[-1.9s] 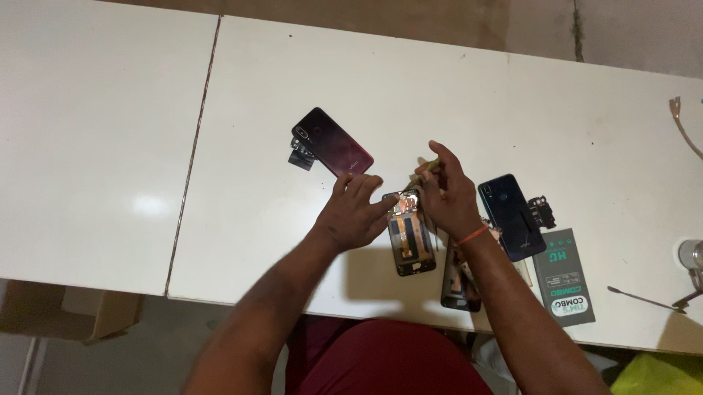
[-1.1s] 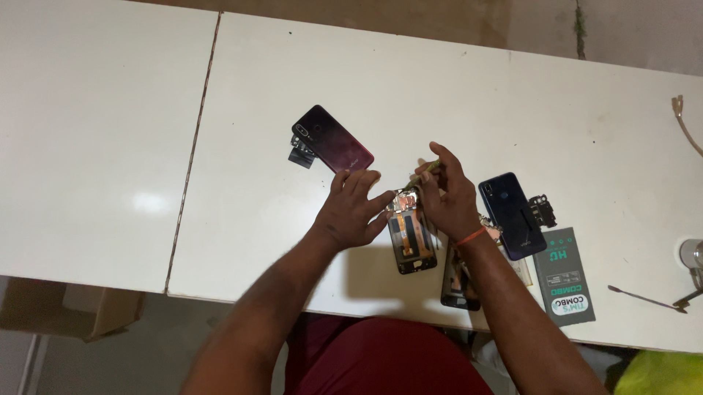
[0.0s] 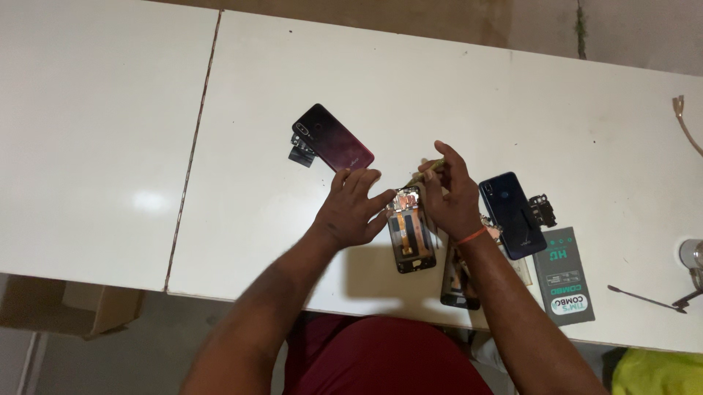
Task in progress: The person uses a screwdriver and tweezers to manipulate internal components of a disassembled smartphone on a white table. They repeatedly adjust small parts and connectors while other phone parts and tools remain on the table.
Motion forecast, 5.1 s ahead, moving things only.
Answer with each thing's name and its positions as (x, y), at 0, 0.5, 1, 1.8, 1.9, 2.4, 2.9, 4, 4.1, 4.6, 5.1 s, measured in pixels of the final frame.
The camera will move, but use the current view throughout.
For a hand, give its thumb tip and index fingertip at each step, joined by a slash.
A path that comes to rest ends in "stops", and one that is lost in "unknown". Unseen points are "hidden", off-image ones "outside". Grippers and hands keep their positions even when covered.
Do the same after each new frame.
yellow-green screwdriver: (424, 171) (423, 176) (424, 177) (421, 178) (421, 178) (426, 182) (440, 197) (367, 217) (366, 218) (408, 190) (412, 197)
left hand: (388, 212)/(392, 191) (384, 215)/(392, 193) (387, 214)/(393, 195) (386, 216)/(395, 196) (386, 217)/(395, 196) (389, 216)/(385, 187) (346, 167)/(361, 142) (300, 167)/(345, 148) (292, 165)/(332, 148) (326, 168)/(322, 193) (338, 172)/(329, 196)
right hand: (429, 172)/(439, 143) (426, 178)/(435, 148) (426, 181)/(435, 151) (424, 182)/(433, 153) (425, 183)/(433, 154) (415, 182)/(415, 177) (427, 195)/(426, 201) (365, 223)/(368, 221) (368, 223)/(371, 224) (398, 197)/(397, 204) (409, 202)/(408, 194)

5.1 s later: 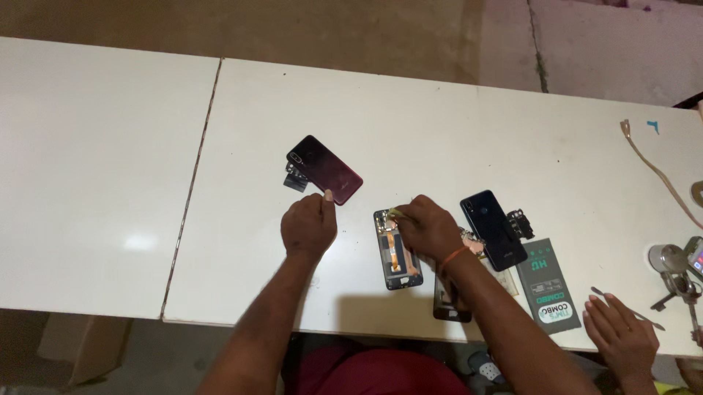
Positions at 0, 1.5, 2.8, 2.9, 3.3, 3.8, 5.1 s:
yellow-green screwdriver: (400, 215) (387, 203) (401, 200) stops
right hand: (398, 220)/(396, 213) (394, 210)/(397, 202) stops

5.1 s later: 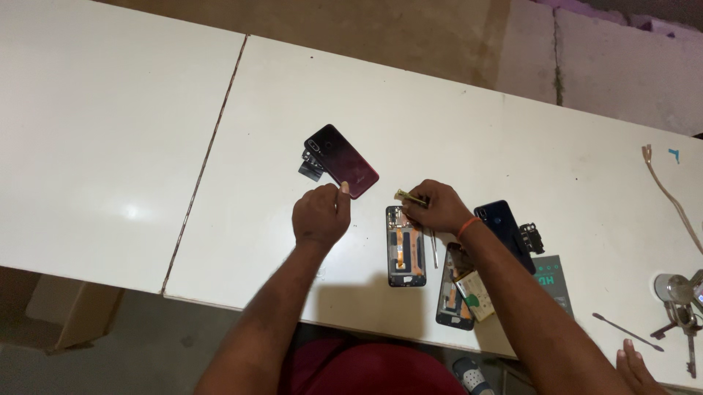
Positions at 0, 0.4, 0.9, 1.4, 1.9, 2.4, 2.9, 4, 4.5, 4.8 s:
yellow-green screwdriver: (412, 199) (411, 196) (412, 197) (423, 185) (445, 194) (447, 209) stops
metal tweezers: (434, 246) (434, 246) (434, 246) (434, 246) (434, 246) (443, 225) (474, 223) (481, 247) (476, 241) (477, 240)
right hand: (405, 208)/(413, 204) (404, 205)/(412, 204) (403, 206)/(411, 202) (416, 192)/(417, 189) (441, 199)/(449, 184) (429, 238)/(438, 239) (455, 236)/(453, 221) (414, 242)/(418, 230) stops

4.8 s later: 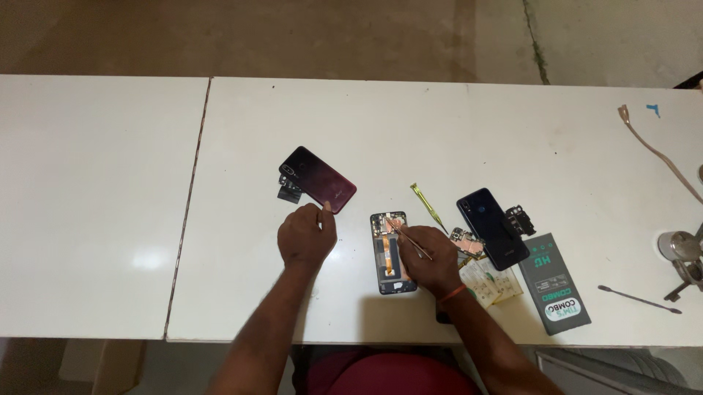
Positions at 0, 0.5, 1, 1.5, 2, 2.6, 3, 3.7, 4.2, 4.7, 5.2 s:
left hand: (327, 206)/(318, 225) (327, 206)/(318, 226) (327, 206)/(318, 227) (353, 220)/(327, 229) (344, 211)/(326, 224) (345, 211)/(326, 223) (354, 220)/(332, 227) (353, 235)/(363, 218) stops

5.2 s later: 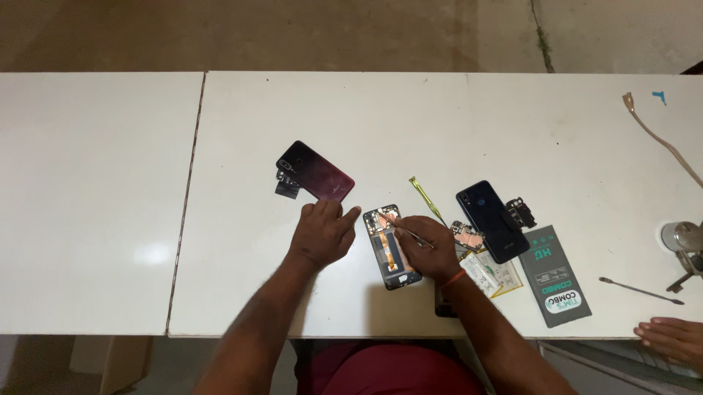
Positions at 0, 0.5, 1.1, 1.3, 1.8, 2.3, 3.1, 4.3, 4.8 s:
left hand: (349, 226)/(357, 209) (350, 226)/(357, 209) (349, 226)/(356, 208) (349, 226)/(356, 209) (349, 226)/(356, 209) (349, 226)/(356, 209) (348, 226)/(355, 209) (348, 226)/(355, 209) (368, 228)/(368, 212)

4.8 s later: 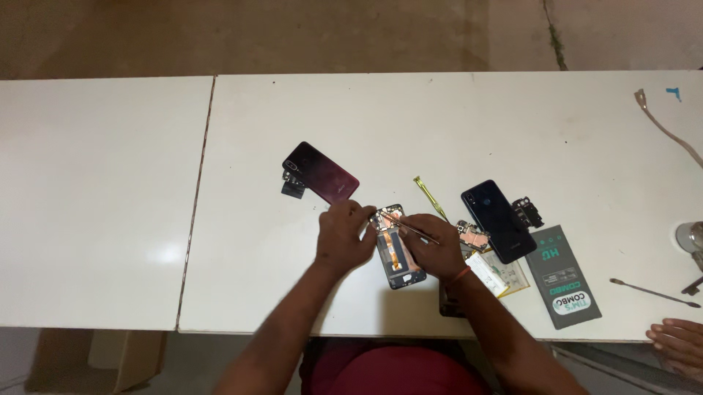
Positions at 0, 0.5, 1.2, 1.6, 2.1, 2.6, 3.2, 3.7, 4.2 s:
metal tweezers: (414, 230) (414, 229) (413, 227) (415, 227) (413, 228) (416, 225) (440, 199) (424, 195) (416, 193)
right hand: (402, 231)/(401, 220) (403, 230)/(402, 218) (402, 229)/(401, 218) (403, 229)/(401, 218) (402, 230)/(400, 218) (407, 226)/(405, 217) (429, 199)/(428, 188) (411, 194)/(407, 195) (404, 193)/(398, 198)

